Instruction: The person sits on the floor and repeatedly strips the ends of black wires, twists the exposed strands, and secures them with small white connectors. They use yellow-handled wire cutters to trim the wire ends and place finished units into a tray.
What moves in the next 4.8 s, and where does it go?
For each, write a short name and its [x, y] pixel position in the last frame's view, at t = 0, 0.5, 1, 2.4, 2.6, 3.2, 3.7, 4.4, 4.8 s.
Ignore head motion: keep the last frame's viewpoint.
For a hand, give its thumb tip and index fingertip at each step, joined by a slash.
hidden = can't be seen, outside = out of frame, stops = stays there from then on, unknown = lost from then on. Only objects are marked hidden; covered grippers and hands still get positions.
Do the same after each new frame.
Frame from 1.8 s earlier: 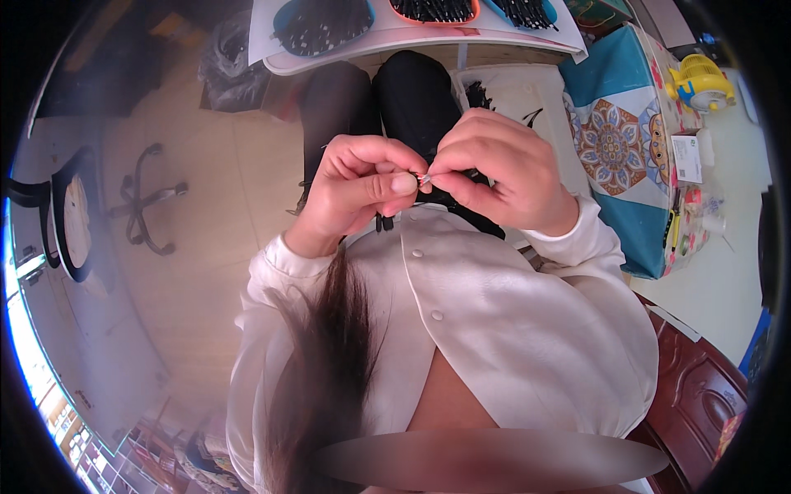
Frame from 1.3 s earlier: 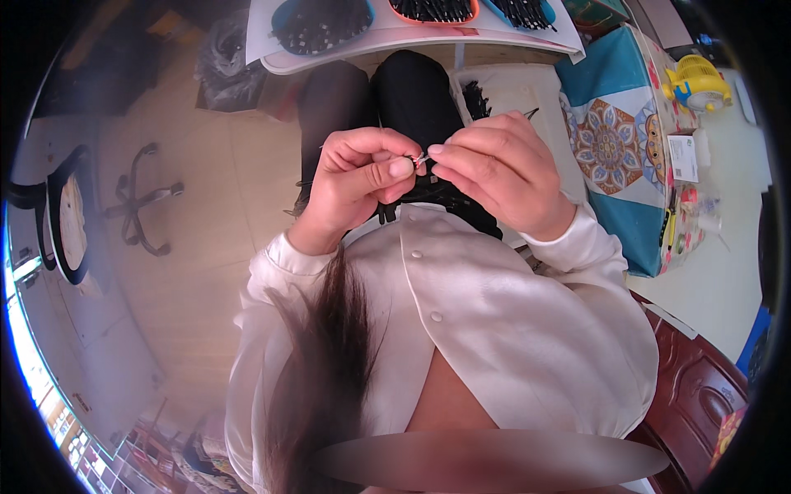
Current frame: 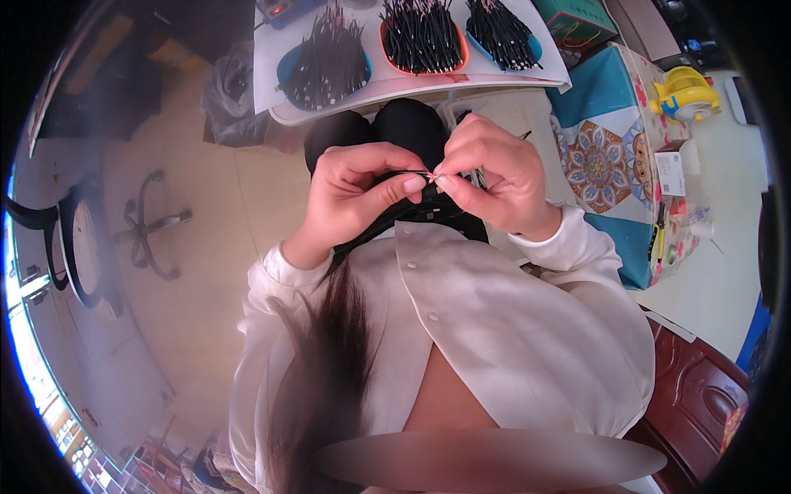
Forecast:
black multi-lead cable bundle: [410, 174] [253, 85] [276, 70] [265, 88] [263, 72] [276, 2] outside outside outside
left hand: [414, 180]/[420, 174] [259, 95]/[259, 73] outside [324, 5]/[331, 3] outside outside outside outside [236, 2]/outside
right hand: [442, 183]/[445, 176] [425, 124]/[417, 105] [420, 140]/[414, 133] stops

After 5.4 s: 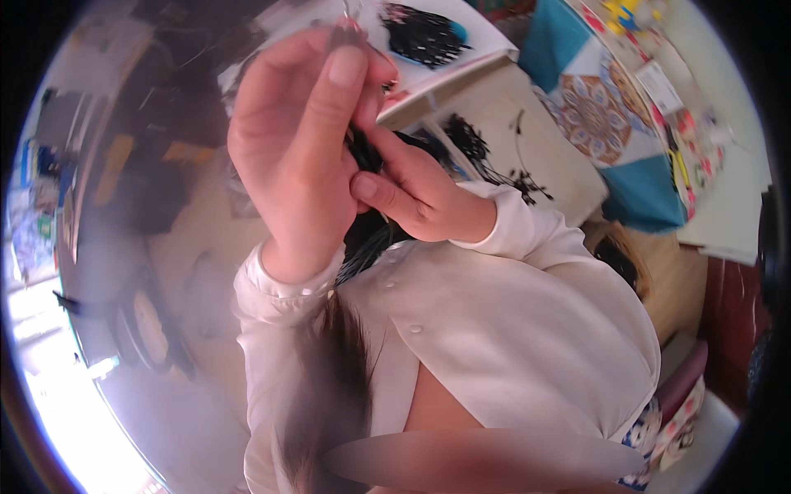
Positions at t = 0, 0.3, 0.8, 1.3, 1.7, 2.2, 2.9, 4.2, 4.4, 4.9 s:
black multi-lead cable bundle: [361, 142] [635, 96] hidden hidden hidden hidden hidden hidden hidden hidden
black multi-lead cable bundle: hidden hidden hidden hidden [255, 138] [332, 110] [319, 102] [268, 167] [261, 225] [280, 307]
left hand: [332, 66]/[345, 33] [359, 122]/[360, 89] [292, 196]/[292, 183] [280, 126]/[275, 134] [258, 123]/[257, 126] [309, 89]/[321, 77] [321, 108]/[336, 105] [270, 174]/[286, 174] [262, 231]/[274, 225] [261, 294]/[274, 289]
right hand: [365, 183]/[347, 138] [610, 104]/[593, 114] [477, 146]/[488, 140] [411, 108]/[411, 107] [337, 89]/[348, 86] [349, 102]/[353, 101] [408, 28]/[418, 29] [360, 166]/[364, 160] [376, 229]/[376, 222] [369, 236]/[366, 231]

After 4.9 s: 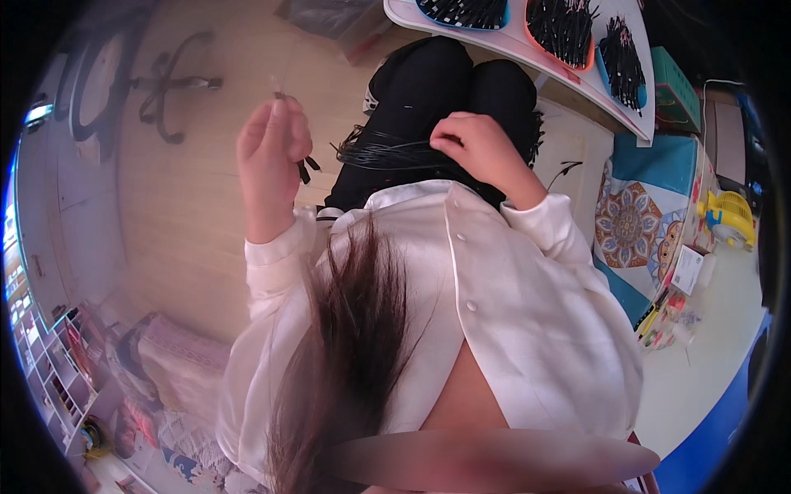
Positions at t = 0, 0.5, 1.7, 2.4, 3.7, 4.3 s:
black multi-lead cable bundle: [292, 136] [350, 91] [492, 85] [491, 84] [488, 95] [492, 109]
left hand: [283, 104]/[302, 110] [331, 55]/[357, 67] [482, 86]/[486, 115] [478, 85]/[479, 120] [480, 101]/[485, 129] [482, 113]/[486, 139]
right hand: [437, 142]/[438, 136] [459, 203]/[463, 197] [520, 101]/[519, 88] [517, 98]/[514, 85] [519, 102]/[504, 91] [507, 112]/[508, 101]

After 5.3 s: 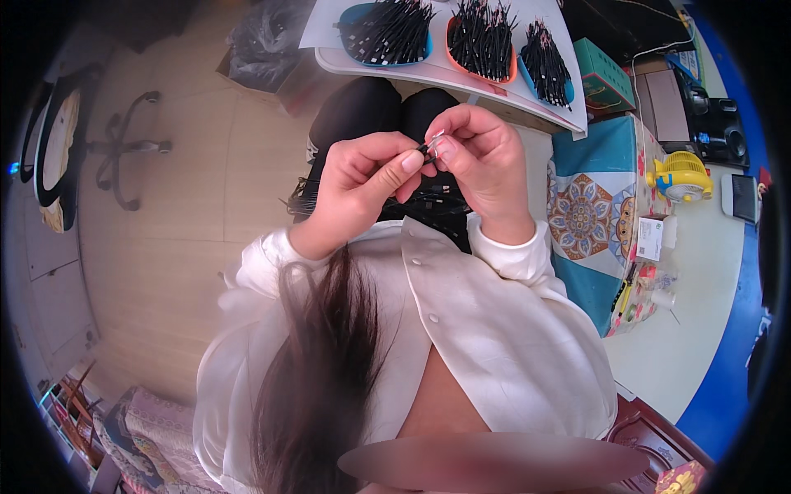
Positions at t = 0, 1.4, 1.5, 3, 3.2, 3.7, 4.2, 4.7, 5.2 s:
left hand: [417, 156]/[429, 171] [408, 145]/[415, 151] [407, 147]/[413, 152] [416, 164]/[427, 157] [408, 151]/[424, 152] [411, 153]/[428, 153] [416, 160]/[429, 162] [418, 160]/[431, 171] [421, 158]/[433, 175]
right hand: [435, 141]/[431, 131] [430, 137]/[429, 128] [429, 138]/[429, 128] [435, 139]/[435, 136] [435, 137]/[431, 136] [439, 138]/[428, 133] [430, 138]/[424, 140] [433, 145]/[429, 142] [434, 145]/[426, 146]

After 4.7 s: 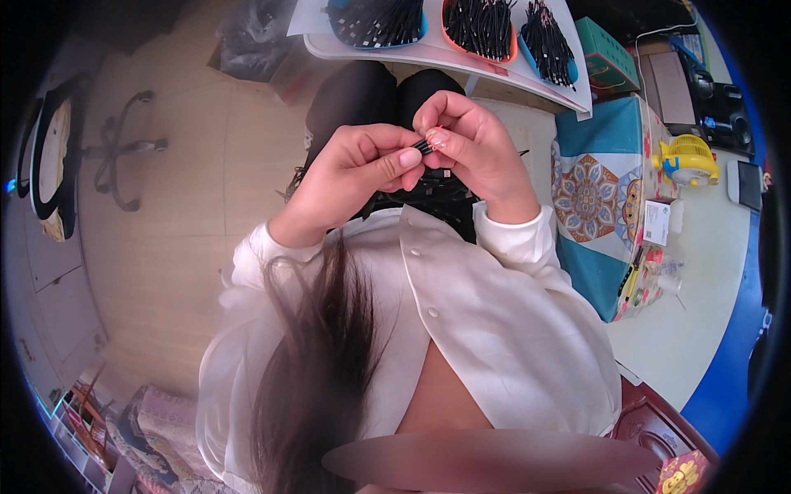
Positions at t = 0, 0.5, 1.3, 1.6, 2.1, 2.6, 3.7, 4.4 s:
black multi-lead cable bundle: [421, 148] [419, 144] [426, 149] [423, 146] [419, 142] [410, 140] [419, 160] [426, 167]
left hand: [415, 147]/[429, 157] [418, 145]/[432, 162] [425, 156]/[435, 160] [422, 149]/[432, 165] [423, 143]/[429, 162] [407, 140]/[416, 159] [415, 167]/[417, 165] [418, 175]/[421, 165]
right hand: [430, 130]/[426, 126] [431, 130]/[423, 131] [435, 129]/[427, 129] [427, 128]/[423, 126] [426, 132]/[438, 148] [452, 149]/[447, 114] [448, 166]/[445, 149] [447, 175]/[444, 162]

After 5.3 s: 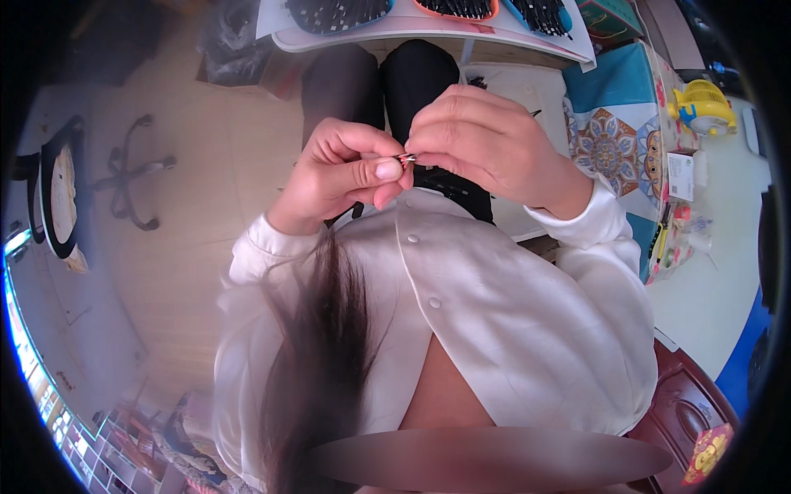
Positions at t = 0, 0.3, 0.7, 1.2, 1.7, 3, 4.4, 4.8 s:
black multi-lead cable bundle: [403, 159] [402, 154] [381, 138] [392, 149] [392, 139] [402, 150] [280, 14] outside
left hand: [396, 161]/[407, 175] [388, 155]/[399, 152] [367, 139]/[382, 140] [382, 153]/[389, 149] [379, 138]/[388, 135] [394, 152]/[405, 151] outside outside
right hand: [424, 164]/[421, 138] [435, 141]/[437, 130] [424, 141]/[412, 108] [411, 145]/[408, 130] [421, 146]/[419, 118] [424, 164]/[423, 130] [415, 80]/[418, 74] [418, 81]/[421, 74]

